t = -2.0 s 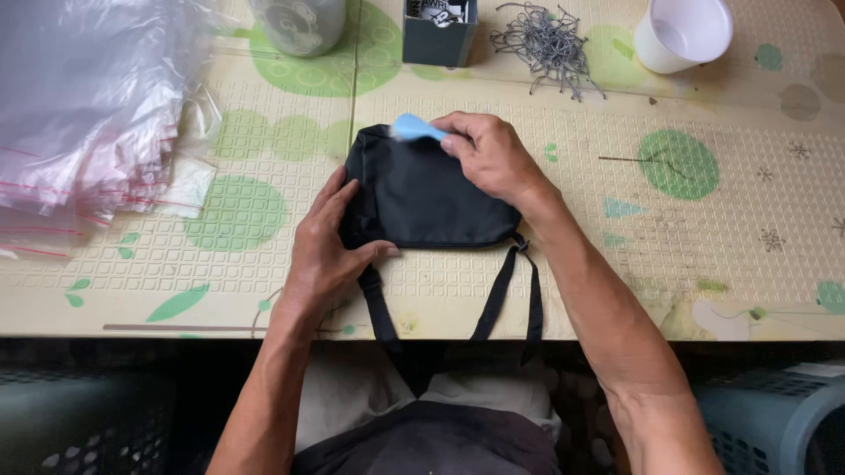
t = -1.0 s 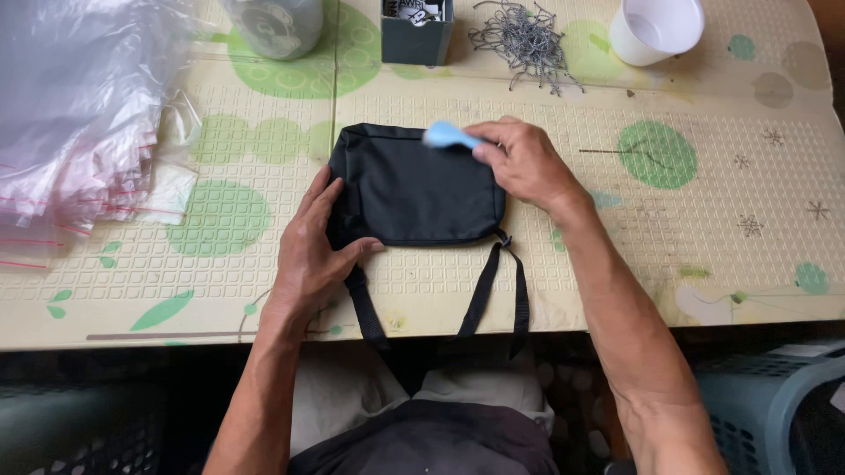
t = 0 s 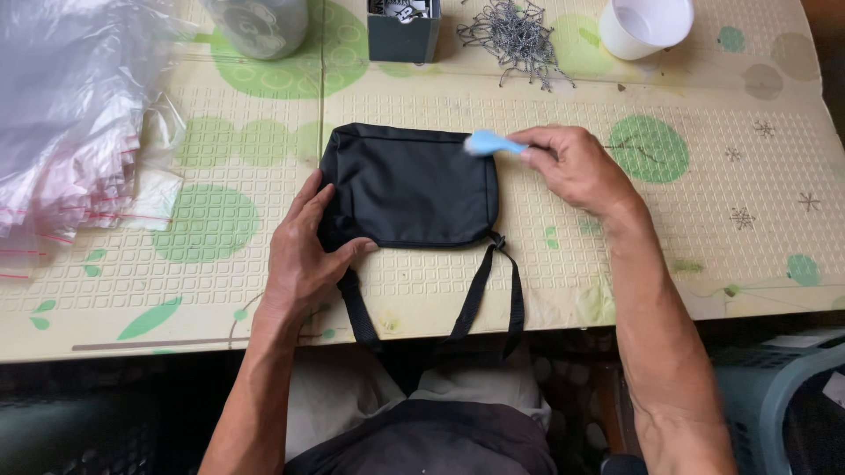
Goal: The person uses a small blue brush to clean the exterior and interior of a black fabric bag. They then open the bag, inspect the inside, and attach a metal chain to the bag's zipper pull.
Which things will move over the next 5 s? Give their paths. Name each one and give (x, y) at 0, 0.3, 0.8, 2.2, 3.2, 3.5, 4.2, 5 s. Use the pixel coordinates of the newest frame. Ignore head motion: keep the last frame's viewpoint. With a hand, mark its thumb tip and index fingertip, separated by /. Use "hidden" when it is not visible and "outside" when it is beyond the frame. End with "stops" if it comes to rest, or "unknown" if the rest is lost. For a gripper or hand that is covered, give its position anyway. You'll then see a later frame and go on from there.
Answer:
small blue brush: (494, 144) (496, 181) (454, 209) (550, 136) (494, 225) (501, 222) (419, 238) (408, 292)
black fabric bag with strap: (409, 186) (411, 188) (407, 188) (414, 186) (430, 196) stops
left hand: (375, 247)/(329, 185) (373, 247)/(332, 189) (375, 252)/(306, 165) (364, 228)/(336, 193) (392, 243)/(391, 237) (404, 249)/(403, 241) (408, 200)/(403, 211) (405, 200)/(396, 212)
right hand: (524, 155)/(506, 143) (539, 186)/(513, 178) (483, 213)/(466, 203) (562, 163)/(557, 147) (513, 247)/(504, 220) (518, 248)/(512, 221) (443, 260)/(429, 233) (433, 305)/(416, 291)

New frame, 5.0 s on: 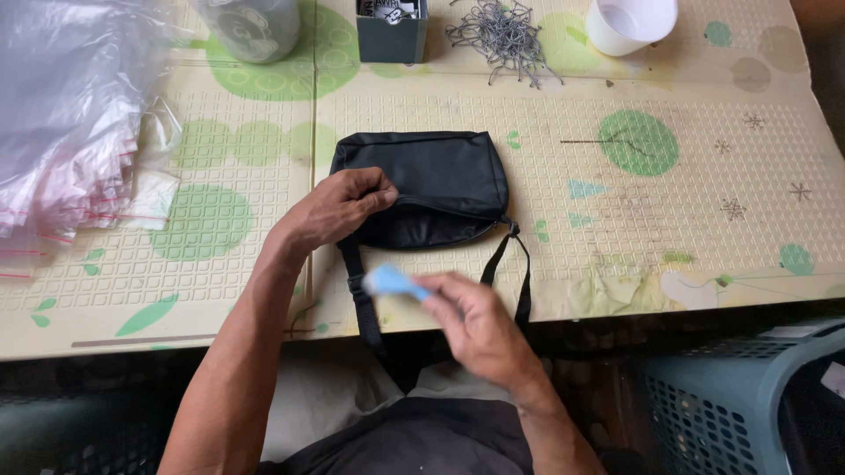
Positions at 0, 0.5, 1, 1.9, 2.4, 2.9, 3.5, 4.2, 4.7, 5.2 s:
small blue brush: (397, 284) (390, 271) (355, 283) (415, 201) (395, 193) (346, 225) (344, 220) (338, 226) (312, 230) (312, 239)
left hand: (395, 196)/(387, 209) (395, 196)/(388, 210) (395, 186)/(393, 209) (322, 222)/(340, 205) (328, 206)/(334, 204) (329, 203)/(333, 206) (326, 198)/(330, 205) (287, 236)/(305, 220) (283, 247)/(305, 227) (279, 254)/(304, 238)
right hand: (421, 296)/(405, 283) (407, 294)/(394, 267) (378, 294)/(360, 273) (432, 225)/(422, 199) (421, 220)/(405, 197) (375, 229)/(356, 221) (381, 223)/(351, 210) (368, 237)/(348, 224) (337, 256)/(319, 224) (343, 263)/(323, 232)

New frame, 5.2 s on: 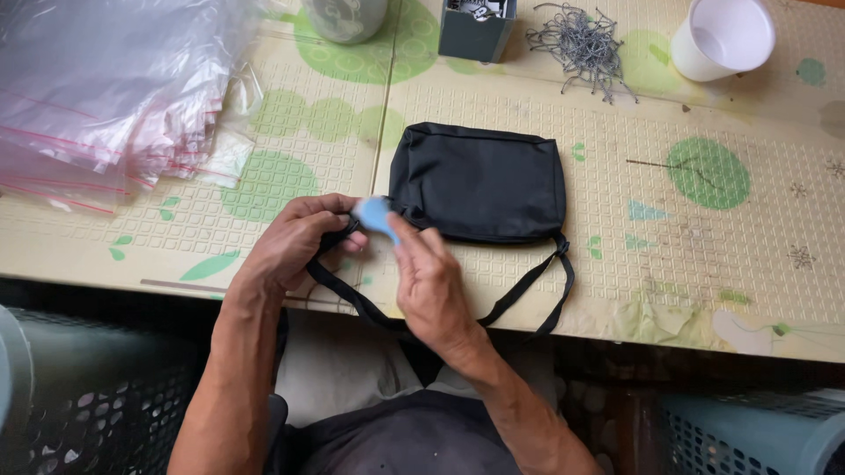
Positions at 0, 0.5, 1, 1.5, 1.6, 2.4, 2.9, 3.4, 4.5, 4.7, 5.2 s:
small blue brush: (379, 218) (383, 211) (421, 197) (431, 201) (437, 208) (479, 213) (467, 245) (449, 255) (440, 206) (442, 205) (441, 223)
left hand: (344, 227)/(367, 216) (342, 237)/(363, 207) (350, 224)/(359, 215) (383, 283)/(370, 239) (394, 278)/(383, 228) (438, 229)/(438, 226) (437, 246)/(438, 227) (426, 257)/(424, 232) (406, 243)/(384, 222) (419, 238)/(410, 202) (429, 225)/(424, 208)
right hand: (404, 246)/(389, 213) (412, 238)/(392, 209) (439, 227)/(429, 199) (450, 228)/(438, 200) (456, 239)/(446, 208) (497, 247)/(489, 221) (484, 268)/(475, 238) (473, 275)/(459, 247) (461, 227)/(450, 202) (463, 225)/(450, 201) (466, 247)/(451, 223)

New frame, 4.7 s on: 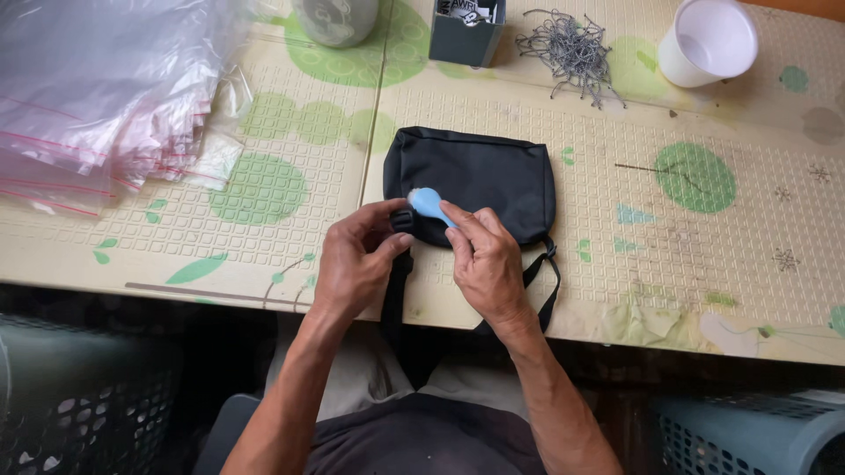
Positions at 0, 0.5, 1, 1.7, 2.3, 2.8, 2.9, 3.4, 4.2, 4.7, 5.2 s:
small blue brush: (432, 206) (430, 224) (444, 222) (429, 235) (580, 259) (597, 241) (588, 238) (574, 233) (655, 262) (553, 266) (612, 255)
left hand: (409, 239)/(400, 203) (419, 226)/(415, 209) (414, 235)/(412, 204) (404, 240)/(410, 208) (528, 257)/(544, 238) (559, 253)/(554, 242) (561, 251)/(555, 244) (552, 236)/(549, 233) (569, 214)/(546, 228) (525, 244)/(546, 233) (524, 250)/(533, 220)
right hand: (453, 227)/(440, 202) (455, 248)/(440, 224) (469, 247)/(454, 221) (459, 262)/(445, 239) (589, 279)/(590, 259) (551, 273)/(605, 263) (568, 263)/(596, 258) (579, 264)/(587, 243) (636, 288)/(646, 275) (552, 290)/(553, 286) (617, 278)/(622, 251)

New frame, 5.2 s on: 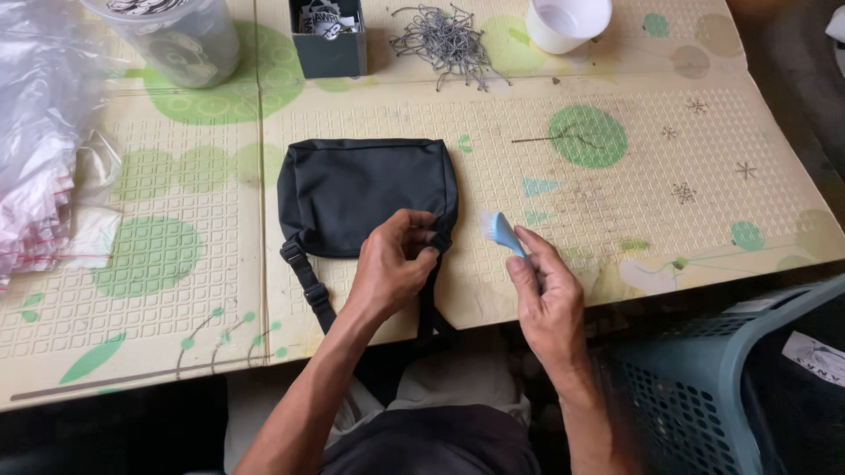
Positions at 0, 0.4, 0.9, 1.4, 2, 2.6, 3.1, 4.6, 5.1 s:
small blue brush: (507, 236) (459, 238) (459, 248) (450, 241) (461, 275) (523, 207) (568, 200) (294, 196) (338, 151)
black fabric bag with strap: (367, 197) (367, 195) (369, 194) (369, 192) (367, 194) (370, 198) (462, 178) (361, 223) (369, 219)
left hand: (428, 252)/(433, 219) (428, 251)/(428, 224) (432, 245)/(441, 233) (432, 246)/(443, 231) (420, 246)/(432, 230) (441, 240)/(446, 231) (412, 218)/(400, 204) (335, 276)/(278, 256) (304, 215)/(282, 220)
right hand: (516, 257)/(516, 230) (479, 245)/(464, 229) (477, 264)/(466, 242) (466, 260)/(457, 235) (478, 287)/(467, 263) (529, 221)/(536, 198) (551, 217)/(530, 235) (322, 197)/(301, 187) (355, 168)/(348, 148)

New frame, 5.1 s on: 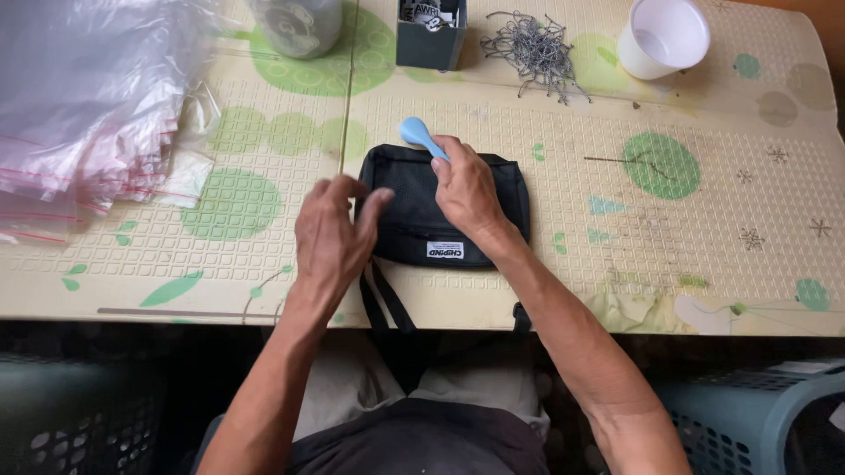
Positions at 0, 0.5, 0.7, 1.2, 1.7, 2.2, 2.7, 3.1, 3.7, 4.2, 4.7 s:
small blue brush: (422, 137) (424, 134) (421, 137) (400, 132) (429, 127) (409, 165) (393, 224) (407, 226) (434, 259) (471, 166) (474, 214)
left hand: (389, 191)/(364, 193) (392, 169)/(386, 162) (425, 204)/(397, 179) (436, 213)/(397, 177) (429, 212)/(394, 179) (360, 173)/(382, 161) (361, 177)/(375, 161) (369, 178)/(378, 163) (397, 194)/(382, 162) stops
right hand: (436, 157)/(432, 136) (436, 154)/(432, 134) (434, 156)/(426, 130) (417, 138)/(406, 132) (449, 137)/(437, 130) (431, 174)/(416, 164) (418, 216)/(397, 221) (432, 212)/(408, 213) (455, 249)/(431, 246) (494, 177)/(478, 166) (502, 211)/(482, 204)

